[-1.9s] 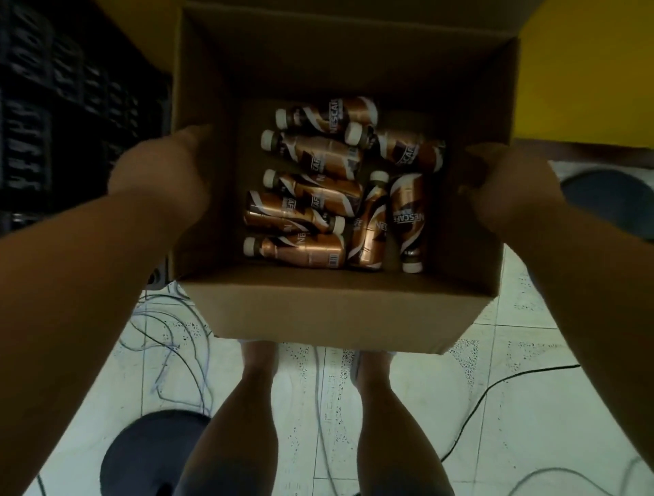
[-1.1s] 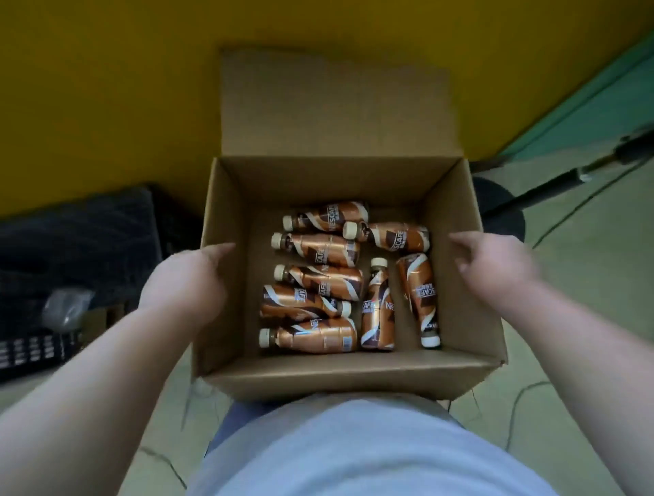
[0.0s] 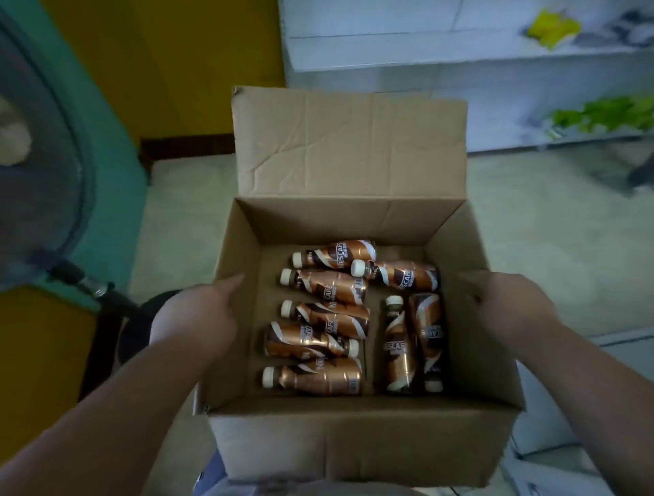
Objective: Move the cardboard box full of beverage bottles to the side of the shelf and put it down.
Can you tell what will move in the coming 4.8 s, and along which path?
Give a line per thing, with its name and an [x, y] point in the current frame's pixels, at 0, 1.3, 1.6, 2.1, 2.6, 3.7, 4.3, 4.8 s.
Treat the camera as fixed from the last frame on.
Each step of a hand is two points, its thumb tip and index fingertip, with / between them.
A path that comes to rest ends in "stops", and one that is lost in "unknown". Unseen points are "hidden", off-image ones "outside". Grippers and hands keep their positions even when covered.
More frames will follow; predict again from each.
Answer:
open cardboard box: [356, 302] [586, 152] [642, 145] outside outside outside outside outside
left hand: [220, 307]/[237, 262] [552, 84]/[569, 77] [618, 73]/[640, 69] outside outside outside outside outside
right hand: [475, 297]/[458, 277] outside outside outside outside outside outside outside

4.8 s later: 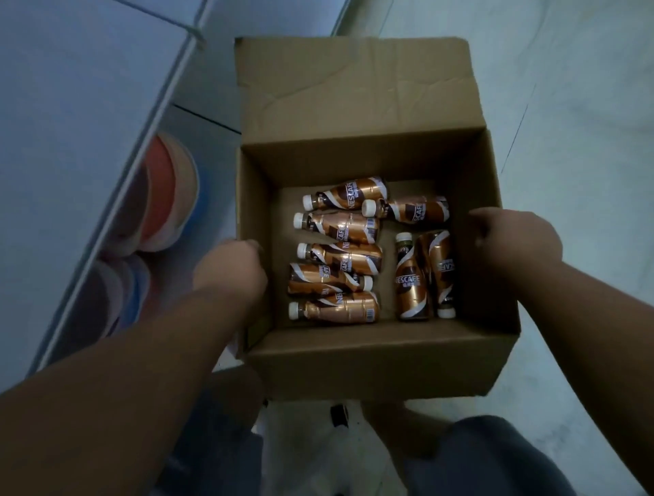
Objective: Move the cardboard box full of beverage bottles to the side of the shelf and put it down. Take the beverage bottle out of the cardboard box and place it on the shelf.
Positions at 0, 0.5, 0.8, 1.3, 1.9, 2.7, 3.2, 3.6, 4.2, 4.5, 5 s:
open cardboard box: [373, 235] [352, 264] [346, 264] stops
brown Nescafe bottle: [327, 280] [327, 280] [327, 280] [335, 295] [266, 352] outside outside outside outside stops
brown Nescafe bottle: [409, 210] [409, 210] [409, 210] [388, 220] [362, 164] outside outside outside outside stops
left hand: [253, 264]/[259, 250] [279, 272]/[280, 264] [299, 287]/[301, 269] [325, 290]/[321, 263] [287, 285]/[279, 270] outside outside outside outside [14, 363]/outside [307, 299]/[299, 283]
right hand: [480, 234]/[472, 206] [426, 274]/[425, 255] [406, 291]/[413, 284] [379, 256]/[381, 225] [323, 248]/[336, 232] outside outside outside outside outside [302, 280]/[296, 248]

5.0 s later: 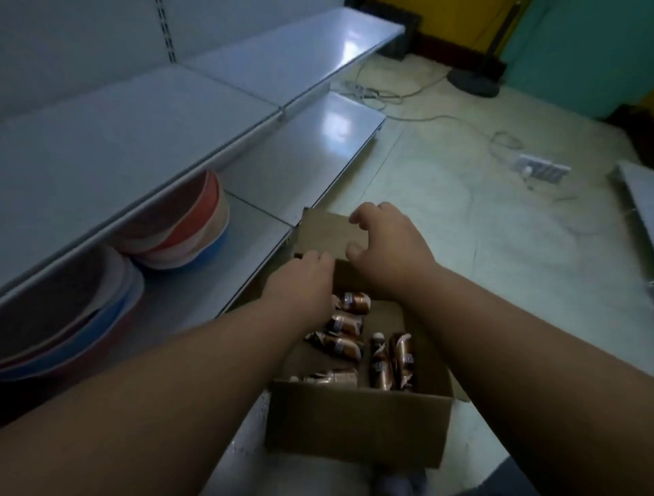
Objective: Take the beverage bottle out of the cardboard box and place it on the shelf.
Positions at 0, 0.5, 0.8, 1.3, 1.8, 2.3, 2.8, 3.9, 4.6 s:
brown Nescafe bottle: [337, 346] [337, 346] [339, 343] [325, 310] [88, 161] outside outside outside outside
brown Nescafe bottle: [345, 323] [345, 323] [331, 317] [346, 272] [159, 85] outside outside outside outside
left hand: [335, 295]/[331, 274] [326, 326]/[320, 320] [324, 323]/[324, 333] [317, 285]/[311, 287] [46, 45]/[35, 72] outside outside [164, 152]/[154, 121] [340, 330]/[341, 313]
right hand: [349, 242]/[348, 215] [347, 318]/[345, 306] [341, 324]/[339, 307] [344, 285]/[347, 269] [115, 23]/[149, 67] outside outside outside [362, 301]/[362, 286]

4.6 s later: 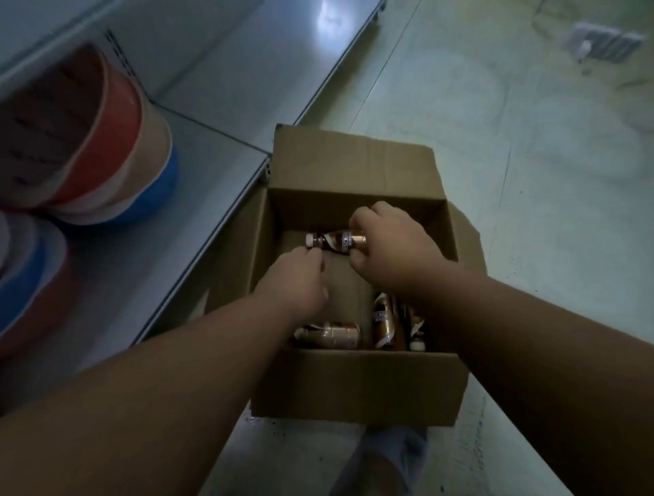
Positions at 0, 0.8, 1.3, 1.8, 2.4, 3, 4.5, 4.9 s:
brown Nescafe bottle: [330, 335] [329, 335] [297, 260] outside hidden outside hidden hidden
brown Nescafe bottle: [338, 241] [330, 268] [342, 210] hidden outside outside hidden hidden
left hand: [327, 286]/[327, 264] [315, 345]/[312, 327] [320, 270]/[294, 246] outside unknown
right hand: [351, 249]/[351, 227] [336, 276]/[339, 253] [331, 234]/[346, 206] unknown

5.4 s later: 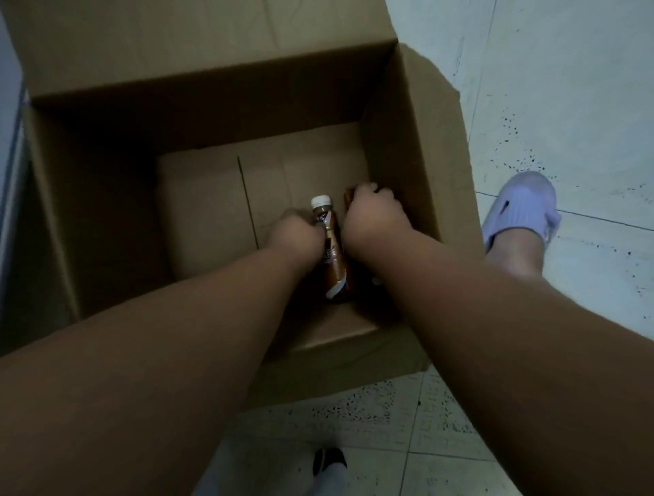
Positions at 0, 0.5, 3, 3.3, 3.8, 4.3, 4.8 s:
brown Nescafe bottle: [332, 251] [314, 256] hidden hidden hidden hidden hidden
brown Nescafe bottle: [358, 225] [332, 218] hidden hidden hidden hidden hidden
left hand: [320, 220]/[312, 223] [300, 215]/[306, 231] unknown
right hand: [351, 213]/[361, 192] [314, 227]/[338, 209] unknown

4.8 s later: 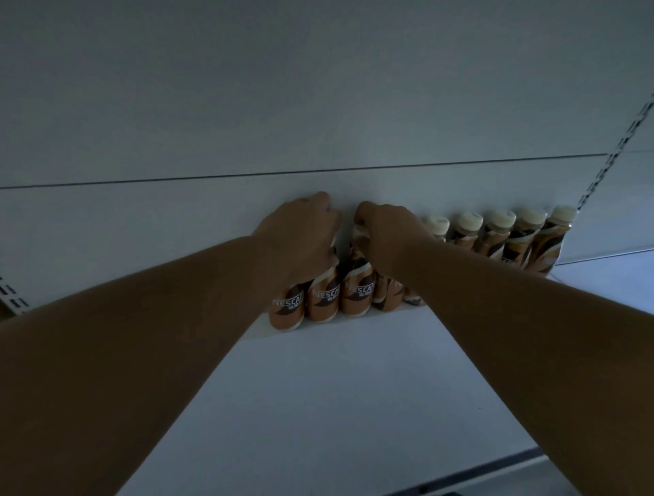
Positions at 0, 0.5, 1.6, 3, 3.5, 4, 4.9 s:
brown Nescafe bottle: [324, 286] [324, 286] [343, 309] [343, 309] [343, 309] hidden hidden
brown Nescafe bottle: [357, 278] [359, 277] [369, 292] [369, 292] [369, 292] [369, 292] hidden
brown Nescafe bottle: [387, 289] [387, 289] [400, 276] [396, 278] [398, 277] [404, 288] [404, 288]
brown Nescafe bottle: [431, 235] [431, 235] [439, 266] [430, 268] [433, 267] [442, 271] [442, 271]
brown Nescafe bottle: [462, 235] [462, 235] [462, 235] [462, 235] [462, 235] [462, 235] [464, 267]
brown Nescafe bottle: [492, 239] [492, 239] [492, 239] [492, 239] [492, 239] [492, 239] [495, 258]
left hand: [334, 250]/[329, 233] [331, 245]/[332, 230] [411, 227]/[404, 220] [407, 233]/[400, 225] [407, 229]/[404, 222] [427, 237]/[420, 214] [482, 217]/[482, 209]
right hand: [359, 234]/[358, 223] [361, 230]/[356, 217] [430, 224]/[443, 212] [430, 225]/[431, 211] [435, 224]/[430, 210] [462, 222]/[475, 210] [495, 217]/[503, 206]

